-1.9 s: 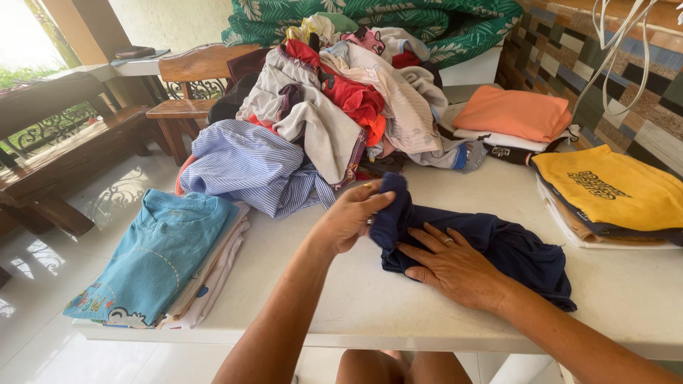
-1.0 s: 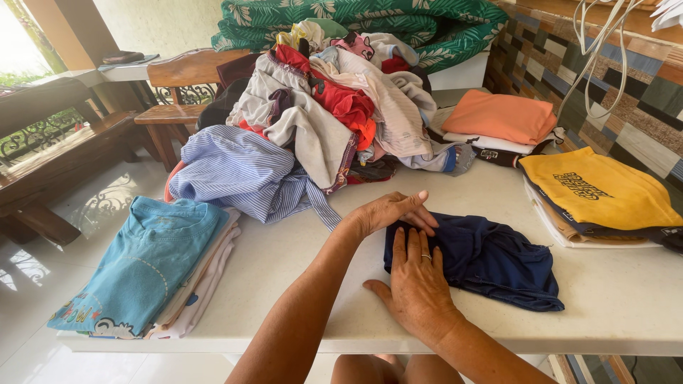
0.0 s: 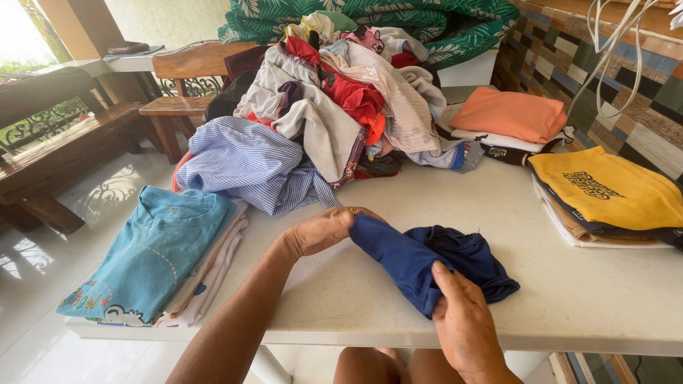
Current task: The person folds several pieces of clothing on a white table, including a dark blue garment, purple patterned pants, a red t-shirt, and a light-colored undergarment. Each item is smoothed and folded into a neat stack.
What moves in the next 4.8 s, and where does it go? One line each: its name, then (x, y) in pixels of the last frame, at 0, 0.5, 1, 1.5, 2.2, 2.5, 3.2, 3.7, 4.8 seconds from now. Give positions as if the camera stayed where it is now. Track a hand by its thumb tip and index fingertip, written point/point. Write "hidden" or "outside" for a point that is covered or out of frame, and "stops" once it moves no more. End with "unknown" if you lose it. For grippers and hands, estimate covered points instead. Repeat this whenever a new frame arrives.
dark blue garment: (438, 262) (445, 260) (458, 261) (472, 253) (459, 249) (458, 264) (496, 217) (626, 165) (596, 186)
left hand: (350, 213)/(383, 225) (433, 216)/(433, 221) (445, 216)/(429, 207) (442, 237)/(460, 222) (444, 222)/(438, 199) (420, 246)/(407, 244) (466, 207)/(452, 196) (585, 165)/(566, 148) (572, 196)/(550, 165)
right hand: (443, 265)/(414, 260) (470, 270)/(510, 222) (492, 264)/(494, 229) (443, 268)/(451, 239) (454, 271)/(474, 275) (460, 238)/(490, 234) (498, 206)/(506, 198) (631, 153)/(647, 126) (593, 180)/(608, 169)

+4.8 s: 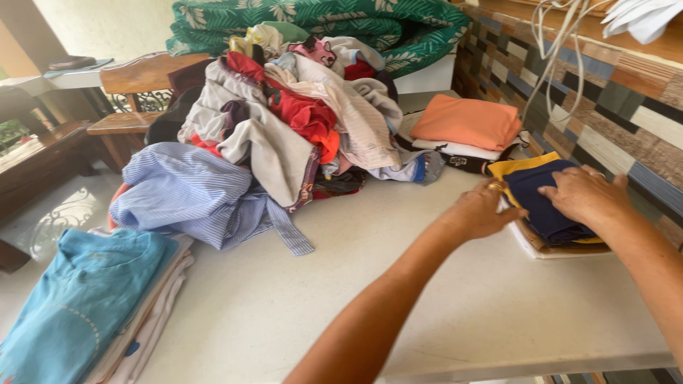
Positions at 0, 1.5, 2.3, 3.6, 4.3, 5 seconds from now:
dark blue garment: (546, 201) hidden (576, 205) stops
purple patterned pants: (259, 137) (343, 178) (343, 181) (417, 197) (407, 210) (408, 221)
left hand: (525, 212)/(503, 181) (184, 180)/(239, 158) (318, 177)/(326, 161) (325, 143)/(341, 146) (349, 159)/(370, 166) (368, 194)/(378, 189)
right hand: (545, 192)/(558, 180) (369, 139)/(361, 140) (401, 134)/(398, 128) (442, 134)/(425, 137) (443, 130)/(435, 130) (439, 136)/(425, 139)

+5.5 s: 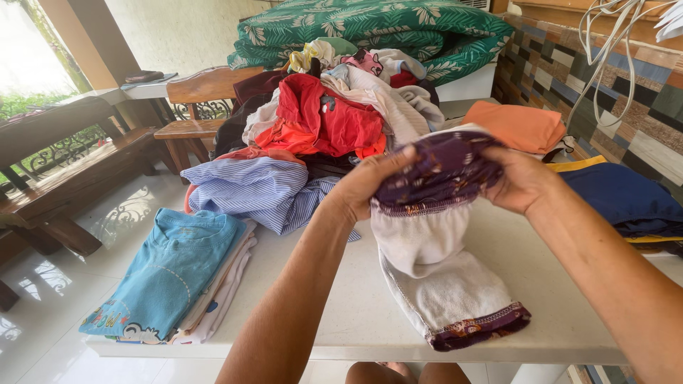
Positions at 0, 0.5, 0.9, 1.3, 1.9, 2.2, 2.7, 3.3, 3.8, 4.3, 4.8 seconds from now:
purple patterned pants: (438, 219) (432, 219) (433, 219) (430, 222) (431, 205) (436, 183) (438, 172) (425, 183) (421, 183) (425, 180) (480, 142)
left hand: (404, 155)/(421, 162) (388, 142)/(406, 144) (429, 197)/(433, 183) (391, 149)/(410, 153) (402, 128)/(423, 133) (416, 114)/(436, 117) (407, 100)/(422, 97) (400, 112)/(417, 107) (422, 133)/(428, 124) (395, 153)/(392, 148) (397, 136)/(395, 116)
right hand: (480, 147)/(469, 143) (446, 187)/(439, 178) (479, 146)/(461, 145) (445, 197)/(436, 190) (458, 148)/(440, 148) (474, 109)/(457, 110) (457, 128)/(440, 122) (431, 141)/(423, 138) (441, 142)/(440, 141) (538, 98)/(574, 79) (544, 96)/(541, 84)

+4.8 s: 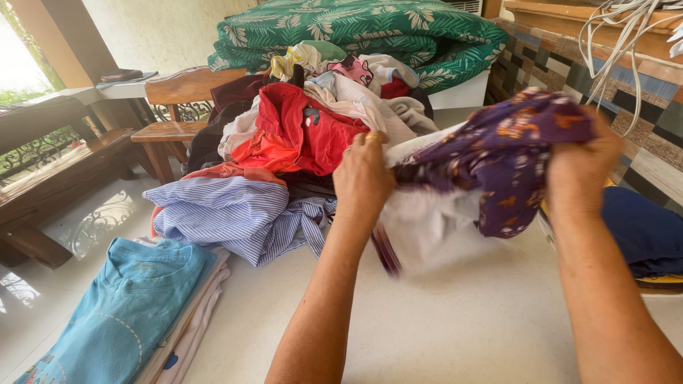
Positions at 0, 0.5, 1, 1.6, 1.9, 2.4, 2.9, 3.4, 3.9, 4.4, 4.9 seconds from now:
purple patterned pants: (480, 176) (456, 227) (454, 213) (458, 191) (441, 197) (434, 209) (444, 215) (460, 215) (446, 220) stops
left hand: (387, 166)/(385, 143) (412, 162)/(417, 160) (414, 170)/(419, 177) (435, 190)/(432, 168) (403, 166)/(411, 168) (412, 174)/(417, 171) (406, 167)/(405, 165) (430, 197)/(429, 183) (392, 171)/(403, 161) (416, 171)/(419, 154) (393, 170)/(404, 170)
right hand: (551, 127)/(548, 114) (434, 210)/(430, 181) (479, 156)/(498, 125) (475, 153)/(469, 154) (458, 180)/(452, 171) (449, 177)/(450, 136) (461, 167)/(453, 160) (496, 158)/(485, 157) (447, 207)/(437, 186) (459, 173)/(453, 168) (455, 195)/(442, 186)

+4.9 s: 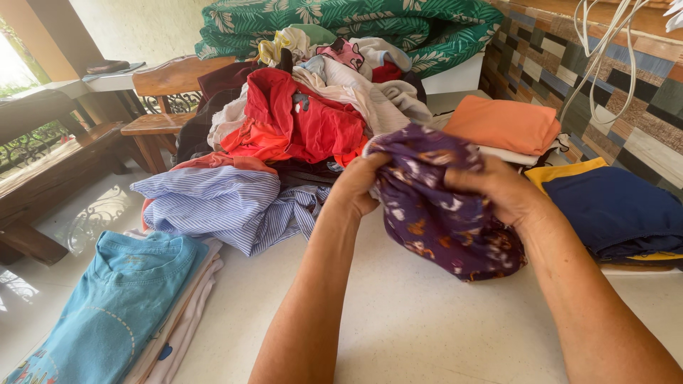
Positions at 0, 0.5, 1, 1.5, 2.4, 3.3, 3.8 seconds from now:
purple patterned pants: (440, 203) (449, 207) (439, 201) (446, 199) (441, 210) (463, 179) (415, 150)
left hand: (389, 155)/(401, 155) (434, 192)/(432, 173) (399, 147)/(417, 147) (409, 152)/(421, 149) (412, 164)/(442, 157) (363, 157)/(371, 159) (292, 101)/(300, 76)
right hand: (453, 179)/(439, 170) (483, 148)/(469, 144) (449, 175)/(439, 166) (474, 149)/(455, 150) (443, 185)/(435, 166) (636, 89)/(625, 94) (623, 81)/(654, 48)

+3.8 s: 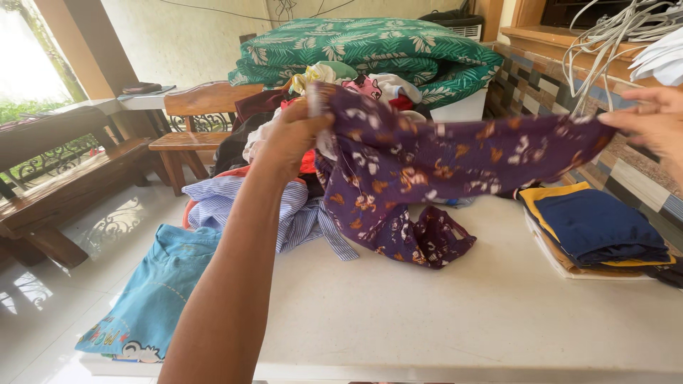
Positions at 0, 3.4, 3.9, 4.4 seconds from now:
purple patterned pants: (427, 165) hidden (437, 232) (475, 221)

